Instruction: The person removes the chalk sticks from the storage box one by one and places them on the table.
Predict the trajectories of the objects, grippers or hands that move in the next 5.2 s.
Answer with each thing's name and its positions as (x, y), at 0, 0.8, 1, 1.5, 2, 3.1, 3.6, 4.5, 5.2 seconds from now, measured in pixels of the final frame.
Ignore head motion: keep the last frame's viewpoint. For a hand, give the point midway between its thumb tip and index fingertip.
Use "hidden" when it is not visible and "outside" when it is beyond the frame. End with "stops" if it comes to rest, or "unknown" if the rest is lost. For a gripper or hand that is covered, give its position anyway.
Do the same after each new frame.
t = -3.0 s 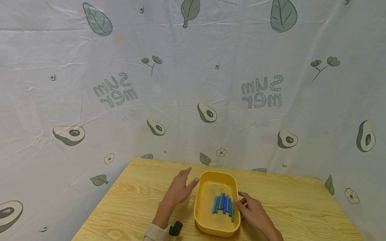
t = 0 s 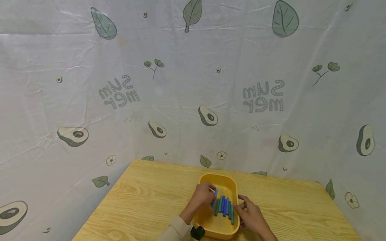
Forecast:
light blue chalk stick: (215, 198) (193, 185) (185, 187) (170, 188) (162, 193) stops
left hand: (220, 194) (197, 181) (190, 182) (174, 184) (166, 188) (170, 183) (190, 175) (221, 187) (222, 204)

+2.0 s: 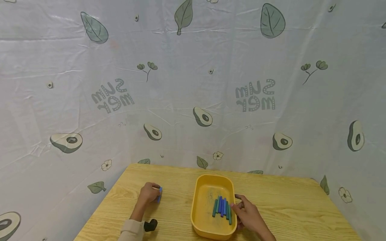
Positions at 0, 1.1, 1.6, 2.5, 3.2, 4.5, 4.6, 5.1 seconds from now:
dark green chalk stick: (215, 208) (215, 208) (215, 208) (215, 208) (214, 208) (215, 201) (213, 198) (199, 186)
left hand: (164, 190) (167, 185) (188, 176) (218, 186) (219, 202) (219, 197) (218, 194) (205, 182)

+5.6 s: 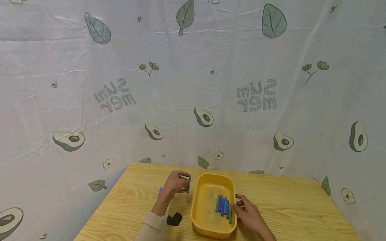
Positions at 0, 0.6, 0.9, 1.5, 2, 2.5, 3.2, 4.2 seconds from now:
dark green chalk stick: (189, 183) (170, 189) (167, 192) (168, 195) stops
left hand: (193, 180) (174, 186) (170, 189) (170, 190) (181, 180) (204, 176) (222, 188) (222, 199)

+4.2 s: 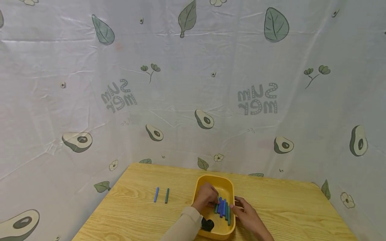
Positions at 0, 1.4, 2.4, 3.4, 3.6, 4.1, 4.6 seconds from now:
green chalk stick: (217, 207) (218, 207) (205, 186) (177, 193) (175, 195) (168, 197) (167, 197)
left hand: (222, 201) (221, 201) (209, 178) (180, 187) (177, 189) (170, 189) (172, 191)

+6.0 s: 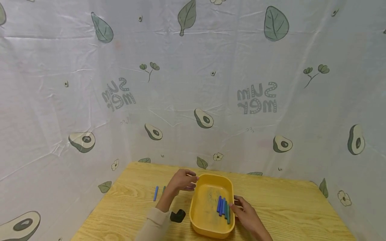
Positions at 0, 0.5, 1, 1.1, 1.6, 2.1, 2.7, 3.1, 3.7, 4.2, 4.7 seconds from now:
dark blue chalk stick: (219, 204) (219, 204) (219, 204) (219, 204) (219, 206) (218, 206) (218, 205) (217, 198) (210, 187) (196, 183) (180, 185)
left hand: (201, 177) (219, 186) (223, 195) (223, 197) (224, 201) (223, 200) (223, 199) (223, 195) (215, 184) (201, 179) (185, 181)

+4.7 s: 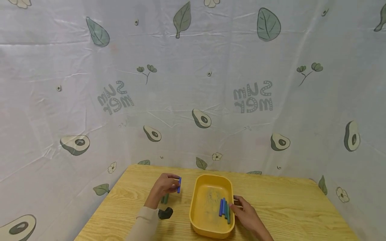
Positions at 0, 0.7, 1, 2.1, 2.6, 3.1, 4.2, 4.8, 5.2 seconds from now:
dark blue chalk stick: (179, 185) (171, 191) (170, 194) stops
left hand: (184, 181) (174, 188) (174, 190) (177, 184) (187, 179) (199, 176) (224, 196) (225, 202) (225, 203)

